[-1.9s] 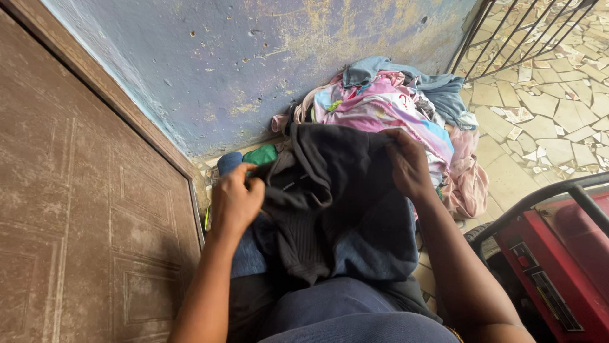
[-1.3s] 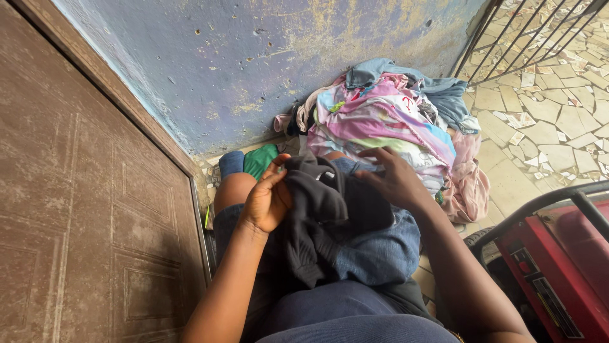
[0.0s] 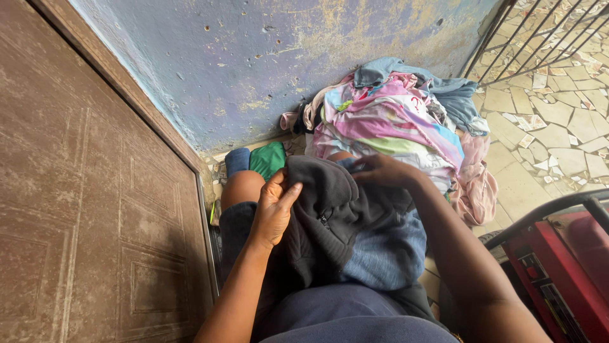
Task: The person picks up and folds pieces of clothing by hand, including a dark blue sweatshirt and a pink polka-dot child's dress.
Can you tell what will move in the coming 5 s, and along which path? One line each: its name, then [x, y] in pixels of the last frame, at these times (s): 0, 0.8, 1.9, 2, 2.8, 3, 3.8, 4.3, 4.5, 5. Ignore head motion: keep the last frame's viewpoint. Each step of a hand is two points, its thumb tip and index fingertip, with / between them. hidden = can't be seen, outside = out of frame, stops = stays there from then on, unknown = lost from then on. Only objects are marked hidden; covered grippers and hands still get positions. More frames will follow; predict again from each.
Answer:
dark blue and black sweatshirt: [347, 221] [306, 141] [224, 66] [223, 78] [242, 94] [256, 112] [239, 74] [279, 105] [290, 109] [272, 84]
left hand: [301, 183]/[306, 169] [229, 26]/[222, 32] outside [155, 36]/[143, 10] [140, 33]/[140, 24] [173, 51]/[181, 56] [234, 8]/outside [249, 56]/[245, 48] [266, 125]/[264, 111] [220, 93]/[218, 88]
right hand: [357, 181]/[355, 169] [350, 32]/[361, 17] outside outside [299, 34]/[282, 14] [288, 46]/[293, 33] [239, 12]/outside [250, 54]/[259, 33] [257, 41]/[266, 15] [285, 29]/[289, 5]

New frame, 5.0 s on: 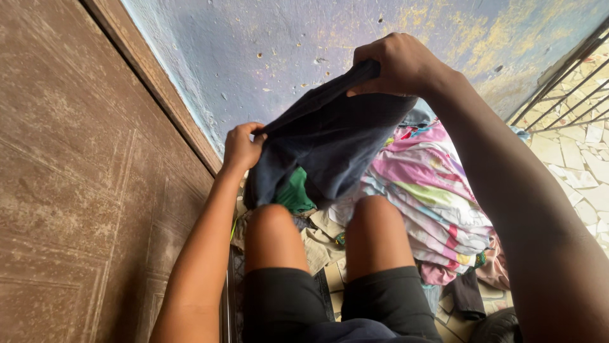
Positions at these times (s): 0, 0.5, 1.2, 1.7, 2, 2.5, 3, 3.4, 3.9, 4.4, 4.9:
dark blue and black sweatshirt: [324, 138] [305, 242] [334, 275] [343, 275] [345, 281] [341, 293] [357, 295] [344, 285] [343, 298] [345, 277] [342, 276]
left hand: [266, 135]/[265, 129] [262, 240]/[251, 232] [321, 234]/[320, 241] [346, 206]/[360, 187] [344, 189]/[341, 173] [350, 216]/[367, 212] [339, 295]/[364, 289] [323, 335]/[364, 326] outside [333, 330]/[333, 312] [338, 318]/[310, 268]
right hand: [351, 95]/[359, 70] [338, 323]/[333, 297] outside outside outside [373, 313]/[326, 282] outside/[387, 340] outside/[369, 332] outside/[378, 339] [386, 318]/[381, 285] [382, 319]/[383, 276]

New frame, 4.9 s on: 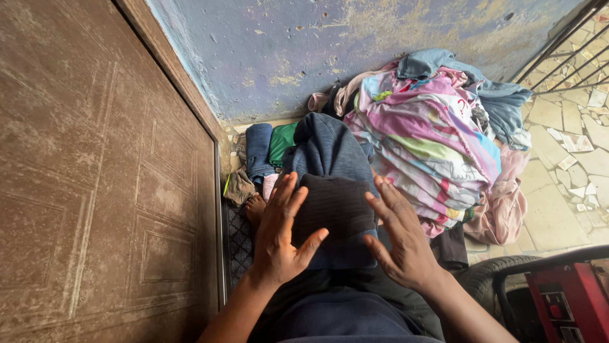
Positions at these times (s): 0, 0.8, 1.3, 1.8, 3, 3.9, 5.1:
dark blue and black sweatshirt: [331, 195] [328, 193] [332, 209] [334, 223] [336, 224] [338, 218] [337, 224]
left hand: [326, 233]/[301, 187] [305, 270]/[309, 215] [294, 295]/[311, 263] [285, 248]/[290, 220] [291, 152]/[294, 145] [296, 145]/[289, 149] [321, 123]/[320, 121]
right hand: [367, 237]/[370, 196] [361, 265]/[355, 215] [381, 286]/[359, 259] [384, 241]/[368, 224] [321, 139]/[327, 110] [341, 132]/[341, 133] [362, 129]/[369, 122]

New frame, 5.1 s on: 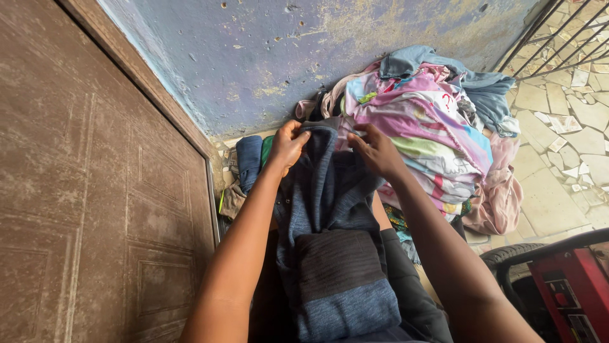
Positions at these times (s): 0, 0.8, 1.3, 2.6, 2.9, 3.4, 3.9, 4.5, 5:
dark blue and black sweatshirt: [335, 233] [333, 236] [336, 233] [334, 233] [331, 234] [333, 234] [332, 248] [330, 215] [328, 215]
left hand: [309, 133]/[308, 131] [306, 151]/[290, 135] [337, 163]/[335, 165] [281, 221]/[306, 202] [273, 297]/[307, 253] [294, 275]/[319, 253] [313, 295]/[313, 271] [289, 202]/[282, 206] [331, 209]/[317, 171]
right hand: [350, 137]/[356, 128] [378, 181]/[372, 162] [373, 122]/[376, 108] [382, 243]/[370, 229] [385, 295]/[368, 261] [371, 281]/[361, 248] [372, 293]/[363, 268] [368, 197]/[370, 207] [330, 206]/[326, 173]

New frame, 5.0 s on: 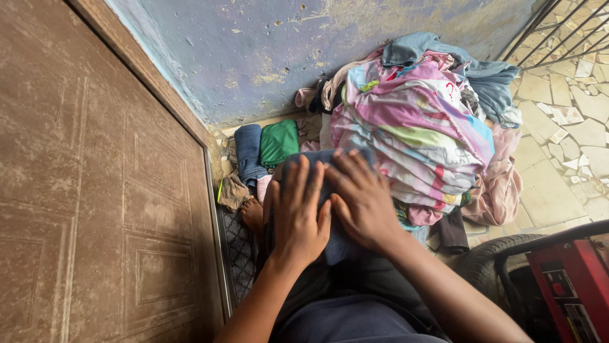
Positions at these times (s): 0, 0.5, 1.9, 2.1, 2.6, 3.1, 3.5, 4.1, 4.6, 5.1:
dark blue and black sweatshirt: [328, 205] [328, 210] outside outside outside stops
left hand: [332, 199]/[318, 160] [316, 206]/[277, 174] [473, 197]/[469, 195] [439, 194]/[433, 188] [401, 182]/[395, 173] [384, 174]/[376, 169] [383, 173]/[376, 170] [391, 180]/[383, 174] [390, 182]/[382, 175] [387, 183]/[383, 177]
right hand: [331, 196]/[327, 163] [338, 200]/[369, 155] outside outside outside [455, 232]/[470, 257] [392, 219]/[375, 212] [405, 233]/[387, 224] [419, 235]/[396, 224] [439, 211]/[411, 196]

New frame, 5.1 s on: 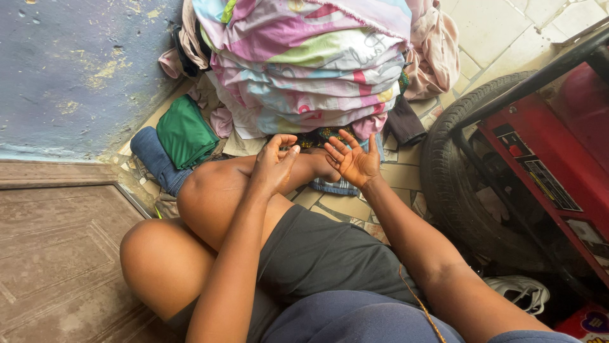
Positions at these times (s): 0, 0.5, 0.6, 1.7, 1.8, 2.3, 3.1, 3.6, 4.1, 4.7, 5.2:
pale pink garment: [433, 50] [433, 50] [433, 50] [433, 50] [433, 50] [433, 50] [429, 26] [427, 22] [379, 21] [205, 224] [248, 194]
left hand: [297, 147]/[293, 138] [313, 158]/[306, 142] [311, 154]/[308, 146] [325, 141]/[324, 137] [331, 138]/[328, 131] [380, 149]/[373, 122] [380, 141]/[372, 117] [352, 148]/[341, 127] [316, 118]/[240, 62] [76, 264]/[67, 260] [157, 238]/[132, 213]
right hand: [375, 133]/[341, 131] [367, 116]/[320, 115] [365, 115]/[319, 115] [351, 128]/[331, 123] [353, 128]/[338, 124] [382, 114]/[382, 110] [403, 79]/[402, 73] [443, 17]/[456, 17] outside [301, 129]/[302, 116] [328, 123]/[320, 108]

